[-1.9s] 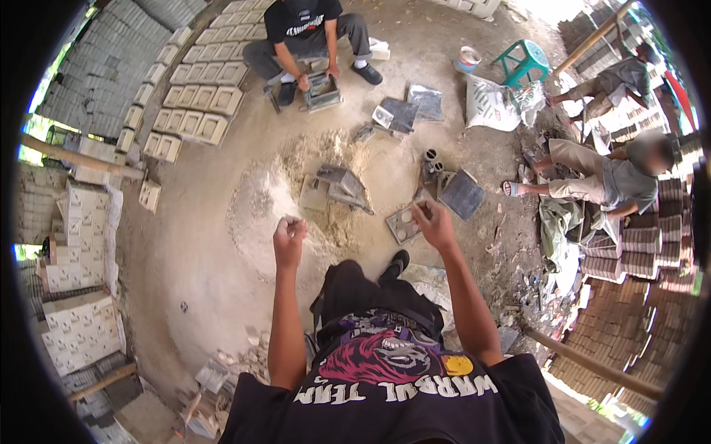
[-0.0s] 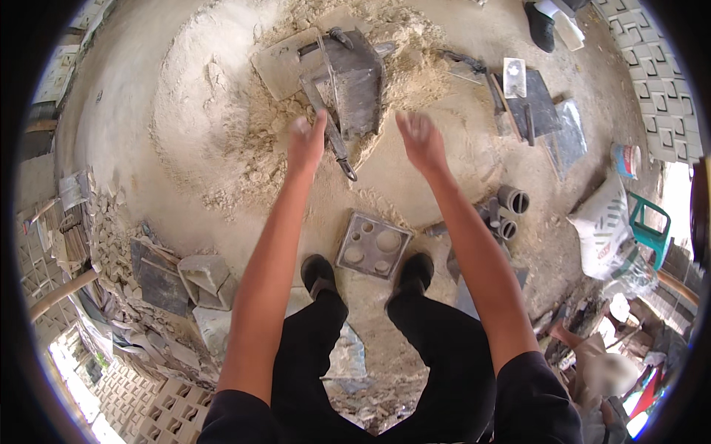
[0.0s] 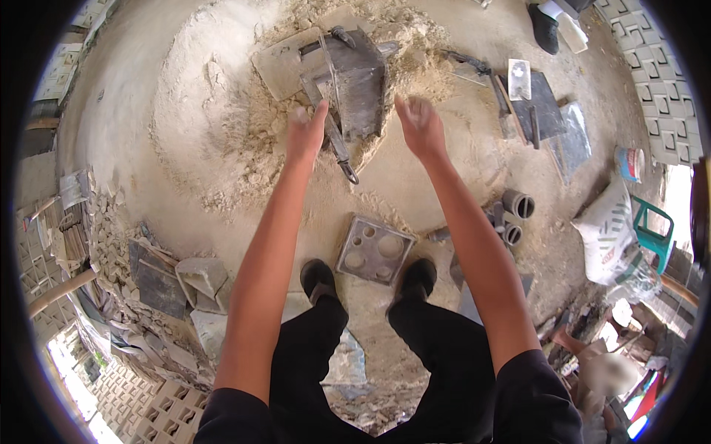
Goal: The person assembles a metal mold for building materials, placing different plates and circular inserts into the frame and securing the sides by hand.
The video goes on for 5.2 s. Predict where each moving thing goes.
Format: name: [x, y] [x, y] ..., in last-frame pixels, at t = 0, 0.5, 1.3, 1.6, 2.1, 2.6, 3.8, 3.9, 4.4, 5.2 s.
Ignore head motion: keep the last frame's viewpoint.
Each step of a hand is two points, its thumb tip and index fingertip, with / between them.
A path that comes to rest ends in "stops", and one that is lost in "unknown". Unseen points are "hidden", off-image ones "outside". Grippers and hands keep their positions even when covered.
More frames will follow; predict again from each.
L-shaped metal mold half with loop latch: [329, 122] [310, 106] [234, 209] [218, 237] [225, 234] [227, 239] [221, 226] stops
L-shaped metal mold half with notched end: [360, 80] [337, 70] [336, 126] [304, 159] [306, 209] [305, 220] [315, 215] stops
long-handled narrow metal spatula: hidden hidden [308, 203] [308, 203] [308, 203] [308, 203] [341, 140] [341, 140] [397, 112] [415, 239]
left hand: [327, 108]/[308, 113] [302, 71]/[295, 75] [233, 176]/[224, 166] [218, 214]/[215, 206] [225, 225]/[220, 216] [234, 208]/[219, 201] [306, 145]/[300, 141] [301, 131]/[296, 128] [343, 95]/[338, 89] [323, 169]/[312, 171]
right hand: [395, 104]/[411, 106] [354, 31]/[359, 48] [320, 95]/[346, 93] [290, 136]/[314, 118] [280, 202]/[301, 186] [272, 218]/[291, 200] [337, 134]/[331, 125] [334, 127]/[327, 119] [406, 37]/[412, 39] [389, 156]/[399, 147]

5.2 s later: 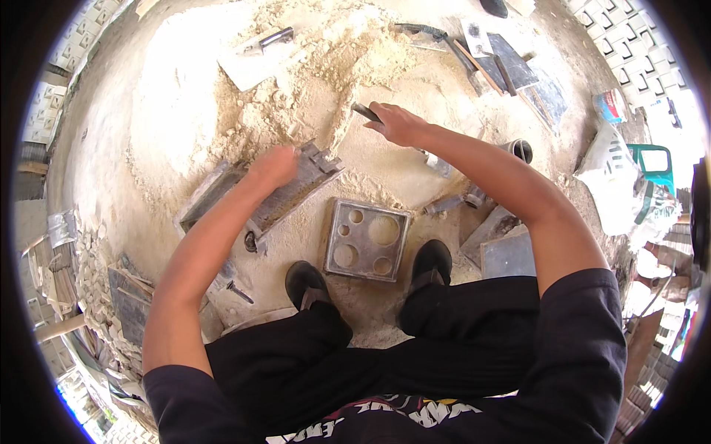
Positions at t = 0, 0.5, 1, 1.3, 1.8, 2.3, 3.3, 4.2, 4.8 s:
L-shaped metal mold half with notched end: [293, 191] [266, 185] [237, 198] [221, 214] [193, 238] [195, 234] [185, 202] stops
square metal plate with round holes: [367, 240] [367, 240] [364, 242] [358, 243] [317, 224] [290, 213] [299, 210] stops
long-handled narrow metal spatula: [402, 138] [358, 147] [358, 147] [358, 147] [358, 147] [358, 147] [358, 147] [358, 147] [451, 115]
left hand: [296, 153]/[285, 160] [274, 148]/[261, 162] [233, 156]/[229, 176] [203, 178]/[207, 197] [167, 213]/[176, 227] [168, 212]/[174, 221] [303, 111]/[300, 91] [399, 159]/[407, 149] [390, 158]/[387, 145]
right hand: [365, 124]/[374, 116] [356, 212]/[361, 193] [356, 210]/[360, 197] [349, 212]/[352, 203] [298, 208]/[289, 204] [266, 196]/[262, 192] [393, 106]/[401, 99] [511, 97]/[522, 104] [496, 71]/[504, 79]

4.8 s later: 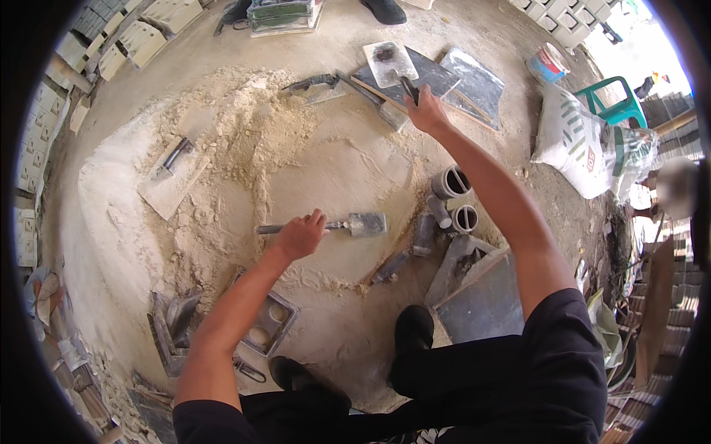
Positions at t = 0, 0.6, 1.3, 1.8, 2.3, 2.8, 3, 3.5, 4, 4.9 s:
long-handled narrow metal spatula: [328, 225] [234, 237] [222, 222] [219, 264] [180, 271] [158, 295] [178, 286] [223, 266] [215, 244] [239, 242]
square-bladed trowel with dark handle: [394, 71] [401, 185] [350, 148] [359, 326] [321, 289] [255, 226] [326, 278] [337, 267] [341, 292] [325, 225]
left hand: [325, 235]/[318, 223] [260, 203]/[254, 203] [224, 205]/[228, 221] [244, 221]/[251, 238] [216, 231]/[220, 246] [205, 240]/[209, 251] [226, 235]/[227, 250] [258, 232]/[252, 243] [230, 228]/[227, 238] [245, 233]/[238, 243]
right hand: [405, 95]/[419, 97] [388, 200]/[394, 206] [345, 186]/[355, 182] [375, 353]/[386, 354] [341, 313]/[354, 306] [283, 240]/[297, 249] [350, 304]/[363, 308] [354, 287]/[364, 286] [352, 321]/[363, 324] [331, 255]/[341, 264]

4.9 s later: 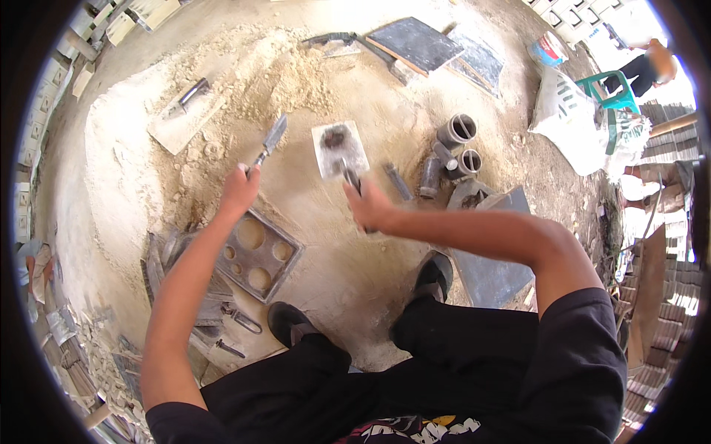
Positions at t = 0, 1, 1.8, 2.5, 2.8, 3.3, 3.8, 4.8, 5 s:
long-handled narrow metal spatula: [258, 162] [290, 159] [289, 168] stops
square-bladed trowel with dark handle: [342, 157] [354, 202] stops
large pipe insert with crossbar: [457, 131] [457, 131] [418, 117] [470, 130] [470, 130] [470, 130] [470, 130] [474, 127] [485, 129]
medium pipe insert with crossbar: [464, 164] [464, 164] [464, 164] [464, 164] [464, 164] [469, 156] [500, 129] [505, 124] [505, 124]
smaller gray pipe insert: [431, 175] [431, 175] [431, 175] [474, 126] [478, 146] [489, 134] [489, 134] [479, 152] [481, 155]
narrow gray cylinder insert: [444, 155] [444, 155] hidden hidden [447, 166] [431, 114] [466, 99] [461, 109] [471, 111]
short thin metal cylinder insert: [398, 182] [399, 153] [444, 161] [478, 169] stops
left hand: [258, 167]/[248, 179] [285, 166]/[278, 161] [345, 142]/[341, 138] [422, 185]/[440, 175] [426, 181]/[437, 182] [424, 123]/[412, 116] [457, 105]/[450, 99] [465, 122]/[457, 126] [479, 121]/[470, 126]
right hand: [344, 188]/[353, 200] [396, 166]/[398, 159] [416, 117]/[427, 98] [479, 131]/[492, 132] [474, 158]/[489, 157] [462, 161]/[480, 152] [493, 130]/[507, 116] [471, 181]/[486, 167] [478, 181]/[495, 171]

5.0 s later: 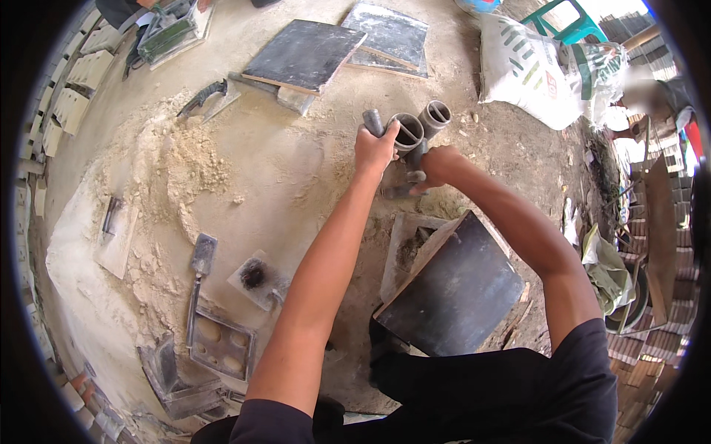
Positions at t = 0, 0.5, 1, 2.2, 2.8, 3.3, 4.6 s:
long-handled narrow metal spatula: [197, 283] [197, 283] [197, 283] hidden [181, 280] [177, 284] [171, 307]
square-bladed trowel with dark handle: [261, 282] [261, 282] [261, 282] [358, 197] [254, 208] [338, 241] [186, 224]
narrow gray cylinder insert: [373, 123] [378, 108] hidden [362, 206] stops
left hand: [397, 124]/[389, 133] [377, 102]/[378, 102] [366, 191]/[363, 177] [214, 243]/[214, 227] [206, 258]/[203, 246] [205, 254]/[197, 238] [200, 292]/[191, 281]
right hand: [416, 200]/[439, 175] [381, 125]/[381, 109] [406, 185]/[408, 174] [360, 202]/[376, 202] [268, 213]/[274, 217] [338, 252]/[358, 245] [187, 216]/[195, 216]

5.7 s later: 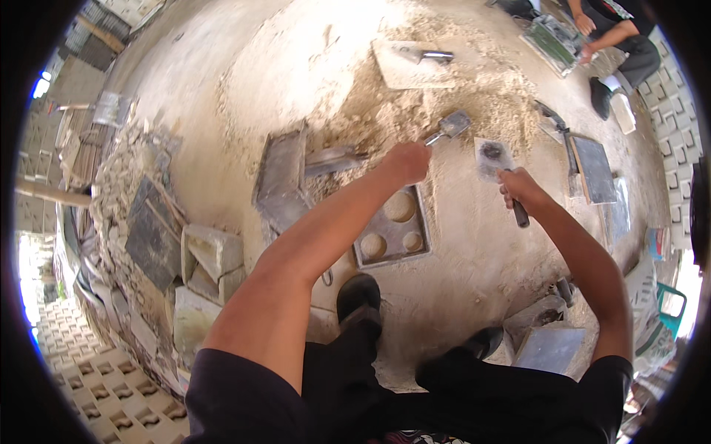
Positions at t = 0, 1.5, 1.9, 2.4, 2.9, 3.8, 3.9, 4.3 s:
square metal plate with round holes: [391, 228] [381, 228] [396, 248] [393, 258] [392, 250] [395, 226] stops
long-handled narrow metal spatula: [432, 139] [423, 153] [423, 153] [423, 153] [423, 153] [435, 138] [424, 138] [426, 138]
square-bladed trowel with dark handle: [498, 166] [455, 163] [455, 163] [434, 161] [461, 162] [486, 184] [476, 194] [484, 197]
left hand: [420, 165]/[421, 160] [359, 206]/[362, 187] [373, 249]/[369, 230] [389, 267]/[366, 247] [388, 249]/[369, 228] [406, 171]/[399, 155] [404, 163]/[396, 147] [403, 155]/[394, 146]
right hand: [496, 169]/[500, 181] [401, 193]/[399, 185] [421, 224]/[428, 198] [449, 185]/[461, 186] [470, 177]/[482, 182] [496, 193]/[505, 197] [488, 207]/[496, 209] [491, 217]/[499, 220]

